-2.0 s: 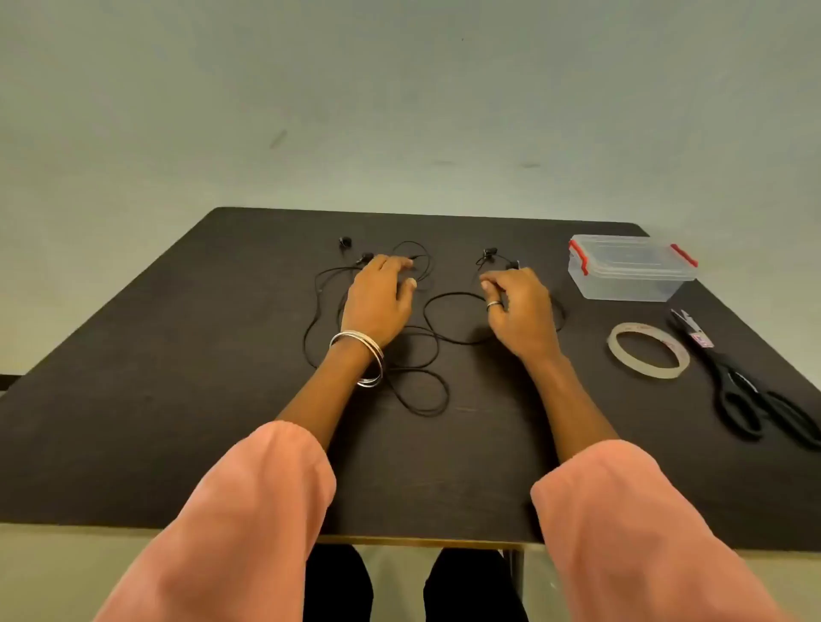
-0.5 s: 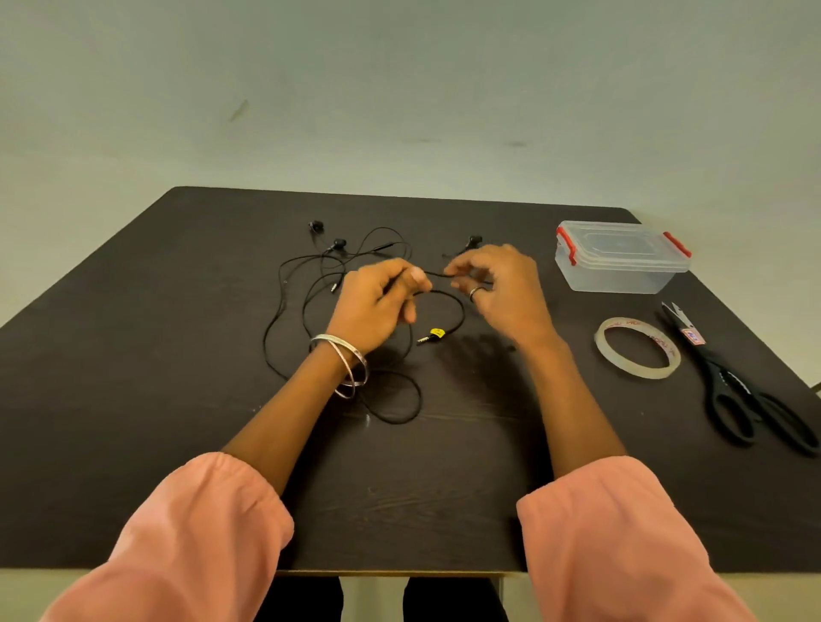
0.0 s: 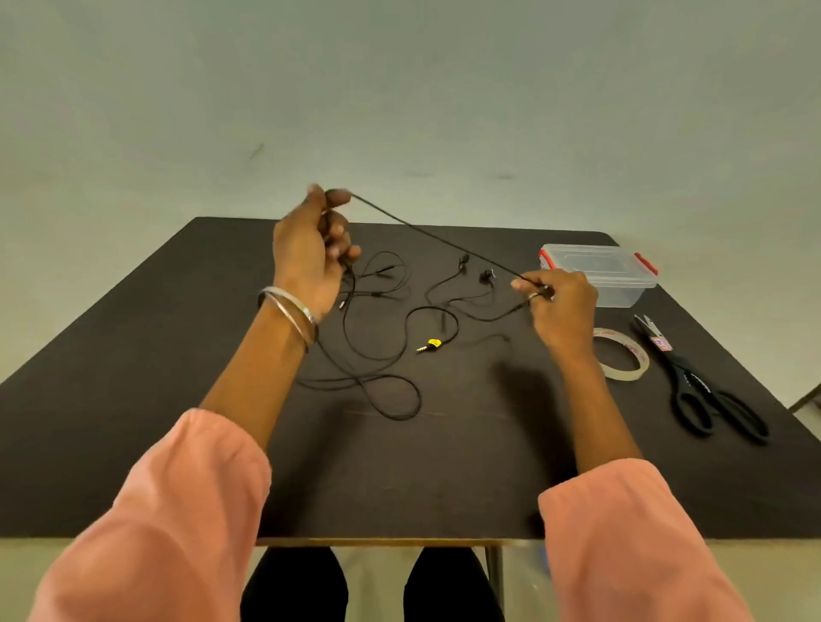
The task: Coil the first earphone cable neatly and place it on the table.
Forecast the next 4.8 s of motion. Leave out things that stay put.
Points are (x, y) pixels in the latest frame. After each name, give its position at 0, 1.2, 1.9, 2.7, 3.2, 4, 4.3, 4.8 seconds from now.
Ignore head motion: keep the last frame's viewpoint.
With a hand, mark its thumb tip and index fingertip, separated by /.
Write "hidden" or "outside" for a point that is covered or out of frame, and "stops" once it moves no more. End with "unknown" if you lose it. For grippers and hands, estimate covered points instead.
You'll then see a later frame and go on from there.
black earphones with yellow-tagged plug: (443, 263) (466, 282) (429, 241) (430, 213) (438, 250) (466, 284) (473, 279) (456, 305)
left hand: (316, 190)/(352, 202) (455, 271)/(446, 247) (318, 163)/(346, 177) (310, 161)/(336, 160) (345, 170)/(373, 173) (437, 251)/(443, 278) (409, 270)/(412, 290) (426, 284)/(431, 302)
right hand: (518, 281)/(518, 276) (515, 194)/(492, 201) (515, 289)/(504, 296) (549, 250)/(536, 245) (529, 315)/(517, 305) (505, 250)/(493, 249) (588, 264)/(575, 254) (456, 275)/(448, 284)

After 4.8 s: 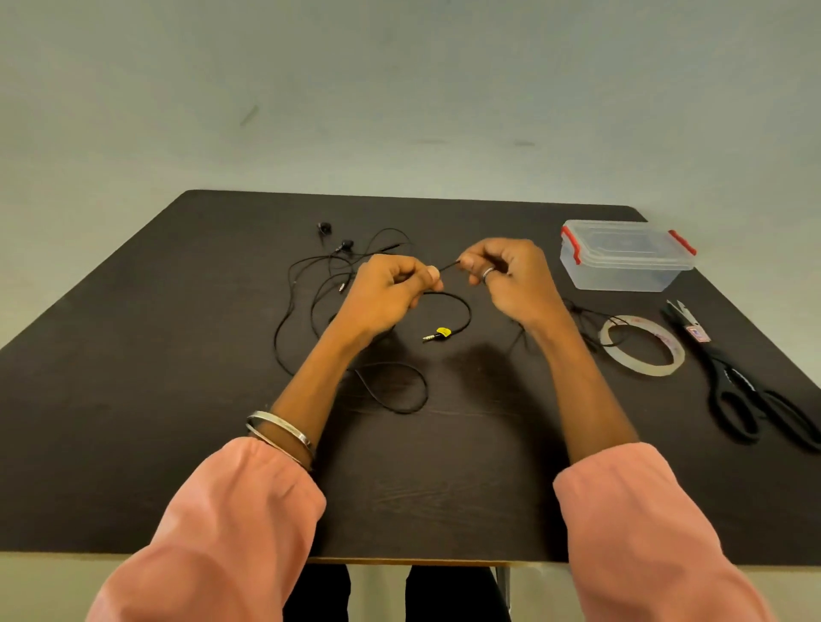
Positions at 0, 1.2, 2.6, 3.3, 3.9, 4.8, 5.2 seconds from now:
black earphones with yellow-tagged plug: (468, 292) (470, 299) (482, 306) (467, 290) (468, 291) (471, 319) (478, 305)
left hand: (434, 268)/(439, 288) (398, 245)/(409, 268) (405, 252)/(416, 277) (414, 279)/(440, 259) (392, 279)/(396, 246) (427, 310)/(441, 264) (446, 320)/(474, 285)
right hand: (468, 258)/(459, 267) (458, 268)/(459, 218) (438, 272)/(440, 240) (483, 262)/(469, 264) (404, 316)/(410, 321) (437, 281)/(439, 291) (459, 253)/(469, 258)

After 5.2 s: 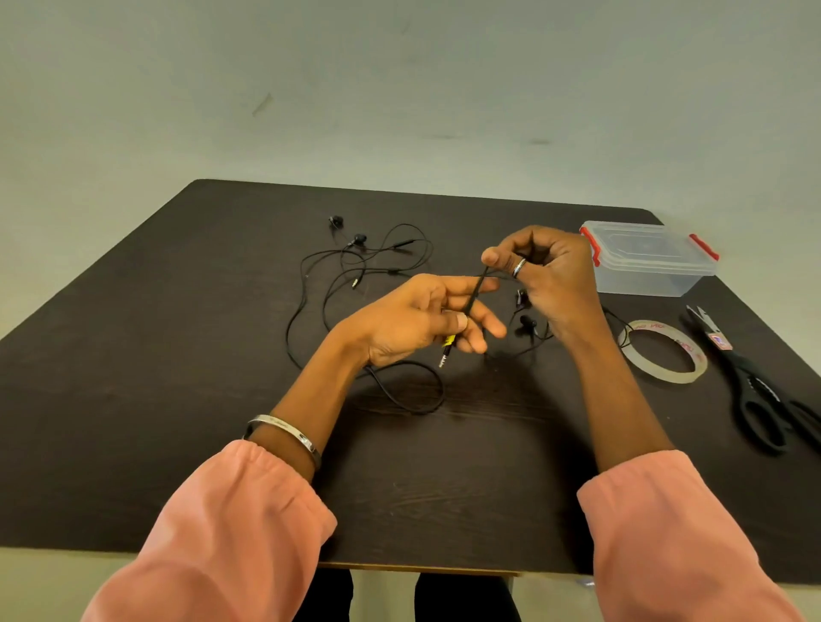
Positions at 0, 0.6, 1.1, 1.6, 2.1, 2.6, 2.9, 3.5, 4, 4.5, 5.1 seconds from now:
black earphones with yellow-tagged plug: (500, 305) (481, 287) (462, 293) (471, 301) (482, 290) (436, 302) (436, 289) (475, 288) (413, 294) (457, 295) (474, 302)
left hand: (466, 319)/(496, 284) (429, 259)/(448, 232) (397, 256)/(413, 244) (439, 296)/(459, 274) (455, 267)/(490, 269) (383, 253)/(395, 245) (407, 269)/(418, 257) (455, 273)/(491, 275) (385, 249)/(396, 246) (443, 286)/(472, 290) (458, 294)/(485, 312)
right hand: (483, 251)/(492, 256) (457, 282)/(441, 284) (432, 320)/(424, 324) (466, 270)/(470, 279) (502, 244)/(491, 252) (422, 325)/(414, 324) (442, 287)/(436, 292) (491, 247)/(486, 256) (417, 323)/(415, 328) (456, 266)/(464, 270) (483, 246)/(484, 243)

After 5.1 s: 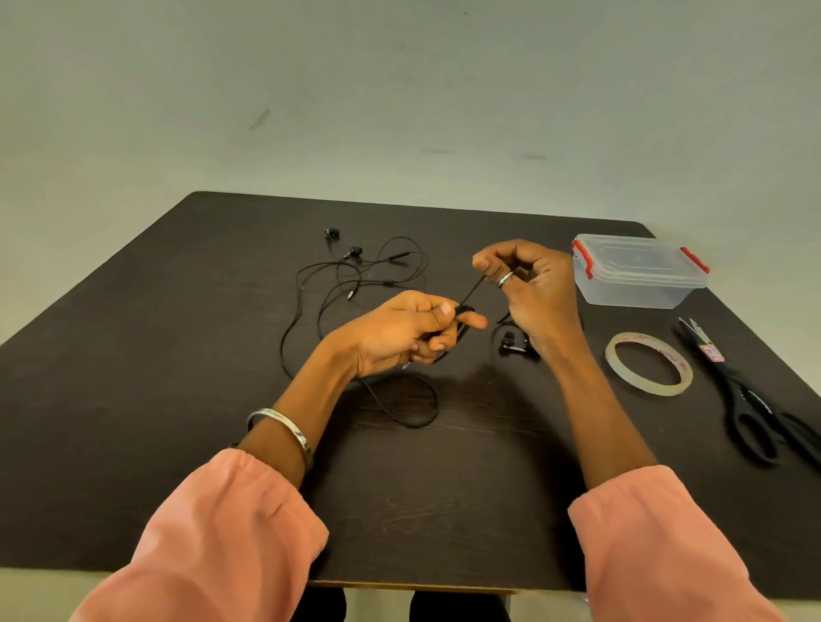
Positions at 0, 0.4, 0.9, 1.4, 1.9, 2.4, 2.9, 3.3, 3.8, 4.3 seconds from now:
black earphones with yellow-tagged plug: (468, 314) (425, 281) (393, 297) (441, 302) (450, 303) (402, 280) (416, 301) (465, 327) (451, 317) (443, 309)
left hand: (452, 306)/(479, 324) (405, 252)/(440, 250) (372, 257)/(388, 249) (436, 294)/(447, 317) (428, 261)/(453, 290) (378, 243)/(403, 232) (408, 283)/(423, 284) (464, 317)/(485, 344) (445, 291)/(454, 309) (437, 288)/(457, 296)
right hand: (476, 259)/(477, 256) (437, 288)/(428, 303) (413, 328)/(408, 329) (439, 309)/(443, 305) (468, 285)/(460, 269) (428, 319)/(416, 319) (433, 333)/(427, 342) (479, 300)/(463, 295) (469, 294)/(443, 276) (448, 299)/(443, 278)

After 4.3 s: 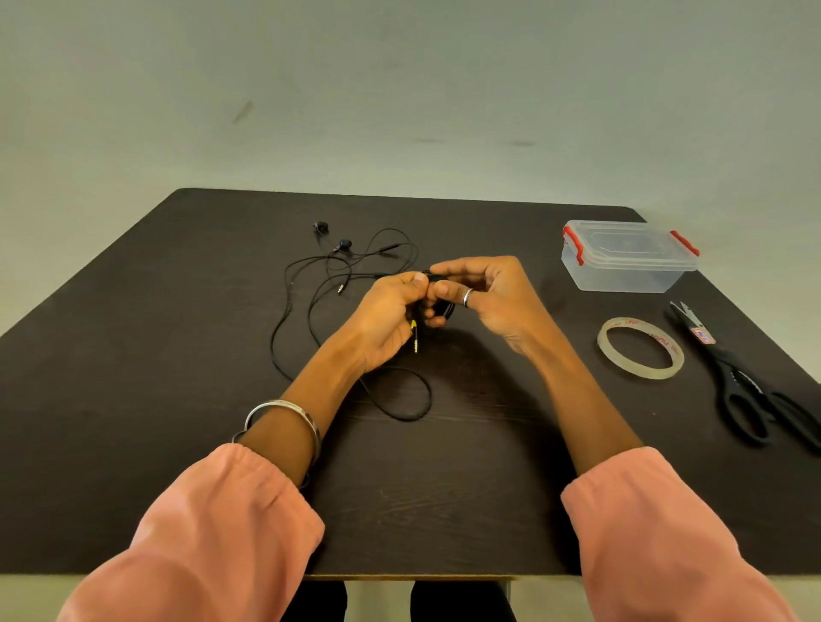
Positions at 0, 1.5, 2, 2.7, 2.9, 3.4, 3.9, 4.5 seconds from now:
black earphones with yellow-tagged plug: (434, 300) (440, 310) (437, 312) (432, 297) (433, 299) (433, 297) (433, 302) (508, 344)
left hand: (426, 279)/(446, 286) (426, 280)/(432, 307) (424, 281)/(431, 307) (419, 271)/(426, 265) (420, 274)/(428, 278) (424, 274)/(439, 272) (421, 265)/(433, 282) (479, 303)/(478, 312)
right hand: (437, 290)/(432, 268) (454, 299)/(431, 277) (439, 305)/(433, 282) (446, 281)/(435, 273) (445, 282)/(436, 275) (452, 279)/(442, 270) (470, 303)/(455, 268) (519, 330)/(509, 308)

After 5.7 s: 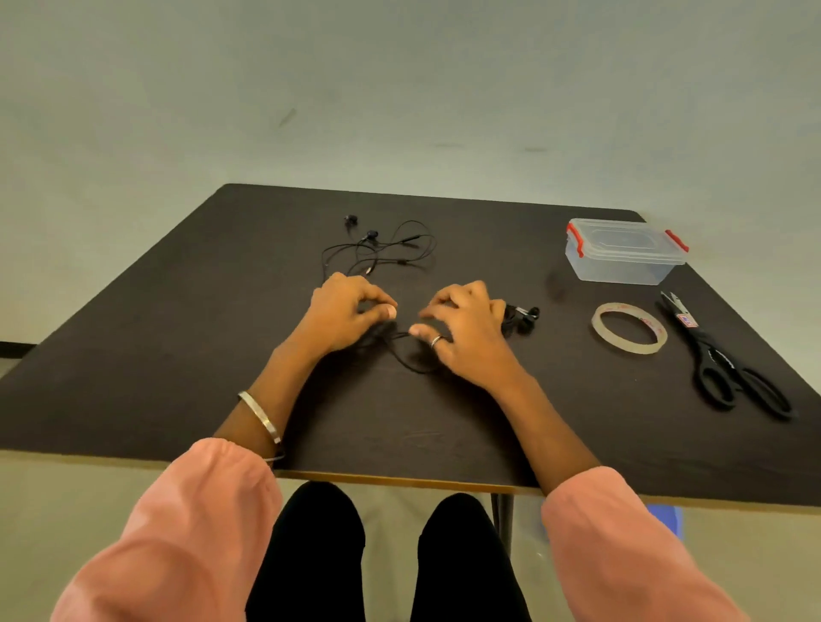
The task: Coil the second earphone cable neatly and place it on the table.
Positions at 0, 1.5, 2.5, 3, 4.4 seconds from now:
plain black earphones: (369, 276) (339, 261) (308, 242) (295, 203) (315, 234)
left hand: (396, 310)/(398, 306) (199, 260)/(218, 258) (237, 163)/(265, 184) (133, 84)/(177, 94) (174, 113)/(210, 111)
right hand: (411, 327)/(419, 318) (444, 274)/(446, 268) (378, 266)/(370, 251) (412, 247)/(401, 249) (439, 271)/(409, 272)

